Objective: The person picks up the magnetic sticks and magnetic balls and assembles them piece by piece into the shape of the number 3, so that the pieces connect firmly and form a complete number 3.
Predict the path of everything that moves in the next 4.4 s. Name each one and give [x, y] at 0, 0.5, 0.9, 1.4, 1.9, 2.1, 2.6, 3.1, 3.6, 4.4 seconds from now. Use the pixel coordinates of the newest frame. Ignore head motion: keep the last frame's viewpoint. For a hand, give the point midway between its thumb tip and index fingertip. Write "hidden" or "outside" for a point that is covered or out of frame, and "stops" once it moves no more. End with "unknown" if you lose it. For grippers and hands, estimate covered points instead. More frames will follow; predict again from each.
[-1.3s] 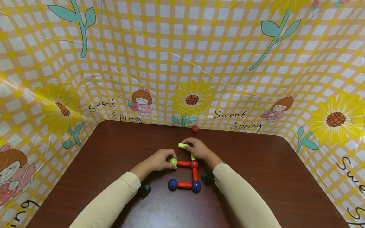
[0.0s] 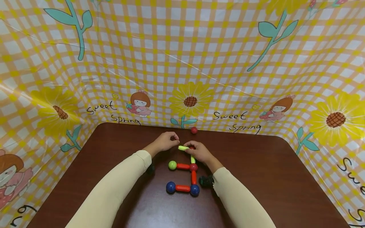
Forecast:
left hand: [188, 141] [191, 136] [190, 140] [189, 148] [186, 151] [185, 152] [183, 163] stops
right hand: [194, 147] [194, 147] [195, 147] [197, 145] [198, 144] [199, 143] [200, 141] [201, 139] [204, 134] [202, 131]

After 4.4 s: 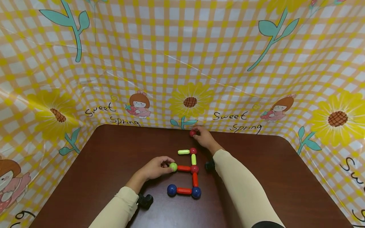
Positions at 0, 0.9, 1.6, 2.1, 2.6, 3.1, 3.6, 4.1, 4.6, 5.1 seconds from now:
red magnetic ball: [193, 134] [186, 138] [177, 145] [176, 148] [175, 149] [174, 152] stops
right hand: [202, 132] [196, 137] [186, 144] [185, 147] [184, 148] [184, 151] stops

